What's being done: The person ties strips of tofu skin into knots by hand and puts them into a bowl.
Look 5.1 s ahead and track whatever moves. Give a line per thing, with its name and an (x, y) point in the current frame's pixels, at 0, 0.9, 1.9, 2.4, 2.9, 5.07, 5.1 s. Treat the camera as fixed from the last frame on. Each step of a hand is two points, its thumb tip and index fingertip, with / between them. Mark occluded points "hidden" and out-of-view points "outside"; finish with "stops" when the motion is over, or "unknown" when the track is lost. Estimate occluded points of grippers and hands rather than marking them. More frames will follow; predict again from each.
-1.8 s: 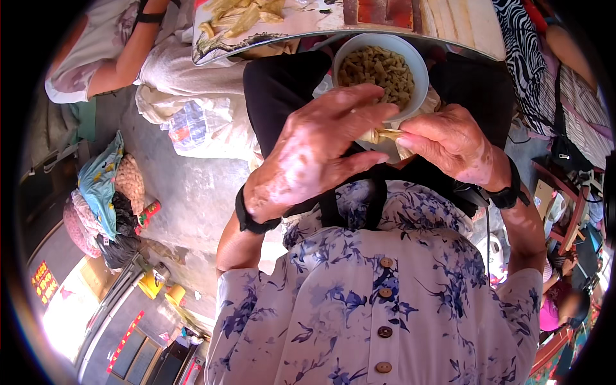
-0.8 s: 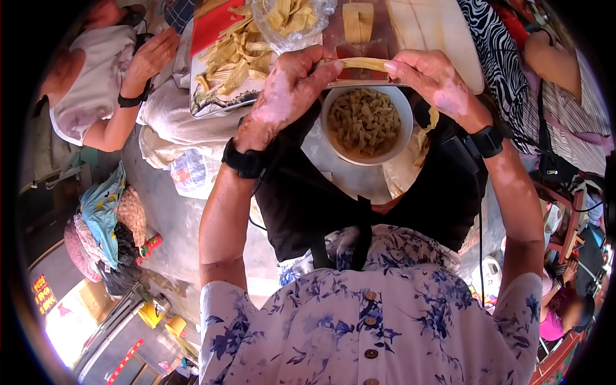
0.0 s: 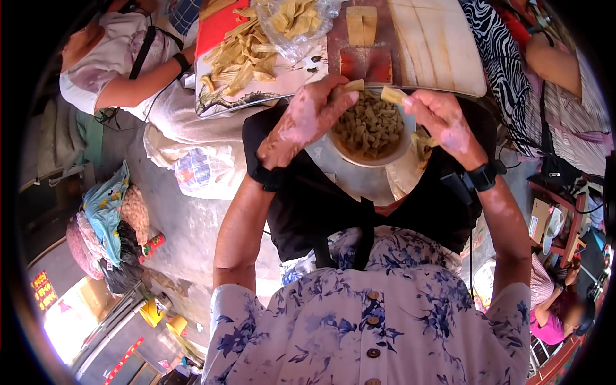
long tofu skin strip: (394, 96) (328, 203) (301, 227) (316, 166) (332, 161) (342, 195) (344, 195)
left hand: (352, 96)/(342, 80) (304, 205)/(308, 198) (266, 236)/(266, 234) (314, 191)/(322, 167) (332, 194)/(335, 184) (345, 215)/(339, 202) (343, 211)/(340, 192)
right hand: (406, 101)/(412, 111) (348, 214)/(361, 208) (332, 225)/(341, 217) (320, 184)/(316, 178) (337, 167)/(335, 182) (356, 197)/(348, 183) (358, 196)/(351, 181)

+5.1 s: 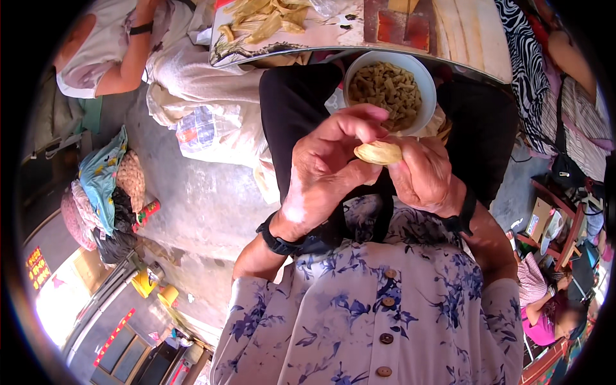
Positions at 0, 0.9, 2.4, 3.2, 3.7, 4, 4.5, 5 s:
long tofu skin strip: (378, 153) (386, 179) (390, 207) (405, 26) (431, 45) (422, 99) (395, 170) (349, 155)
tofu skin knot: hidden hidden hidden hidden (373, 25) (381, 63) hidden hidden
left hand: (378, 170)/(378, 147) (360, 188)/(359, 188) (359, 208)/(350, 207) (383, 22)/(378, 29) (372, 22)/(362, 25) (380, 76)/(374, 52) (387, 172)/(390, 162) (326, 142)/(334, 130)
right hand: (391, 157)/(385, 140) (411, 185)/(416, 166) (411, 208)/(419, 205) (427, 30)/(429, 42) (440, 45)/(443, 58) (436, 105)/(439, 114) (399, 176)/(408, 176) (374, 165)/(382, 163)

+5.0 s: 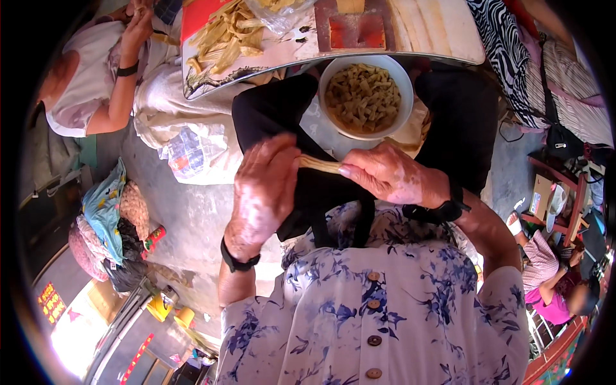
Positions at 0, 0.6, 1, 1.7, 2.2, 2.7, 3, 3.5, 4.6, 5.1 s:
long tofu skin strip: (320, 165) (315, 181) (222, 141) (314, 129) (327, 116) (323, 139) (326, 142) (320, 146) (354, 162) (350, 163)
left hand: (296, 156)/(301, 143) (284, 184)/(285, 189) (160, 148)/(175, 160) (320, 157)/(321, 139) (318, 159)/(309, 146) (300, 135)/(296, 115) (312, 143)/(315, 130) (309, 152)/(321, 140) (330, 174)/(335, 170) (346, 186)/(335, 140)
right hand: (346, 171)/(355, 167) (347, 182)/(355, 180) (265, 151)/(287, 147) (323, 156)/(323, 156) (332, 125)/(324, 145) (326, 151)/(325, 157) (328, 156)/(328, 157) (329, 157)/(329, 159) (369, 174)/(370, 142) (380, 172)/(375, 157)

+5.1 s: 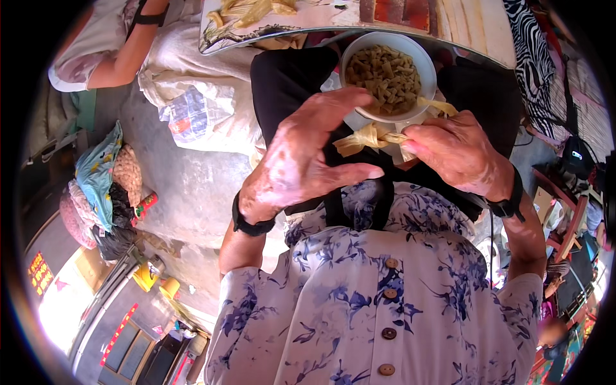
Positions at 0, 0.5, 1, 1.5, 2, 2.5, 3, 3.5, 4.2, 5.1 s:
long tofu skin strip: (381, 138) (393, 167) (393, 23) outside (426, 37) (400, 136) (346, 145) (365, 167) (330, 88) (373, 93)
left hand: (377, 161)/(372, 109) (368, 169)/(363, 165) (366, 16)/(361, 21) outside (381, 23)/(367, 23) (395, 142)/(399, 123) (320, 133)/(322, 128) (360, 172)/(354, 158) (326, 116)/(336, 91) (367, 137)/(371, 126)
right hand: (411, 151)/(410, 135) (416, 171)/(429, 164) (421, 31)/(424, 35) (424, 0)/(430, 10) (436, 43)/(441, 53) (400, 143)/(411, 145) (370, 156)/(378, 153) (381, 172)/(385, 163) (344, 101)/(356, 106) (375, 121)/(366, 107)

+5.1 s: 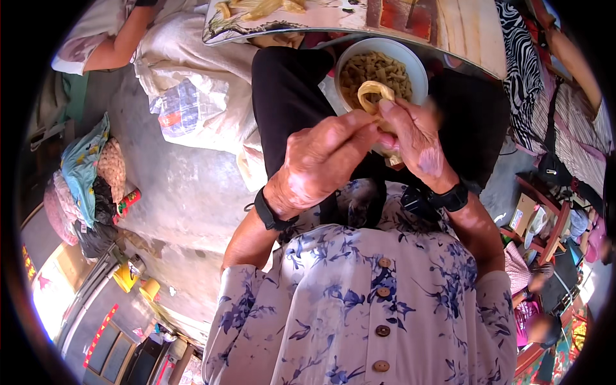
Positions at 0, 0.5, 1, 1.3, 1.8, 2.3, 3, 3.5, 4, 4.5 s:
long tofu skin strip: (374, 94) (367, 107) (365, 113) (364, 117) (374, 122) (387, 134) (391, 139) (385, 160) (404, 41) (410, 9)
left hand: (366, 136)/(373, 125) (342, 108)/(336, 84) (357, 116)/(370, 107) (352, 112)/(368, 105) (370, 119)/(371, 111) (373, 139)/(377, 141) (383, 159)/(390, 108) (367, 167)/(365, 164) (378, 35)/(374, 37) (387, 1)/(383, 6)
right hand: (374, 121)/(365, 108) (372, 115)/(361, 113) (365, 128)/(367, 128) (372, 123)/(360, 116) (383, 129)/(379, 114) (390, 148)/(404, 115) (408, 148)/(409, 132) (410, 166)/(419, 156) (431, 53)/(432, 51) (431, 19)/(433, 24)

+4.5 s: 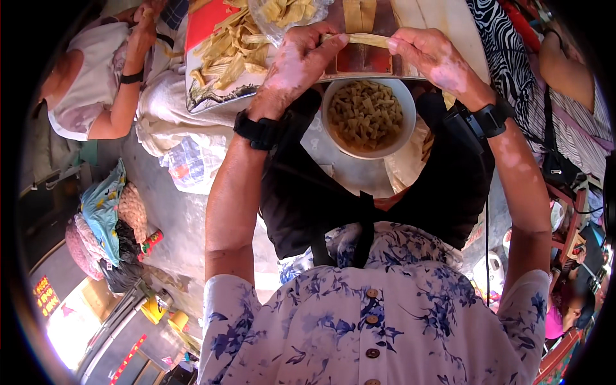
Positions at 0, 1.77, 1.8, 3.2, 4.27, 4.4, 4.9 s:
long tofu skin strip: (369, 39) (344, 207) (343, 209) (344, 153) (339, 168) (338, 170) (340, 194)
left hand: (343, 38)/(342, 43) (349, 210)/(347, 188) (350, 215)/(347, 193) (335, 185)/(344, 174) (331, 177)/(335, 163) (329, 177)/(334, 163) (338, 208)/(344, 195)
right hand: (391, 44)/(397, 48) (350, 207)/(360, 201) (352, 210)/(362, 204) (354, 176)/(340, 155) (337, 184)/(345, 188) (339, 182)/(347, 184) (346, 196)/(342, 180)

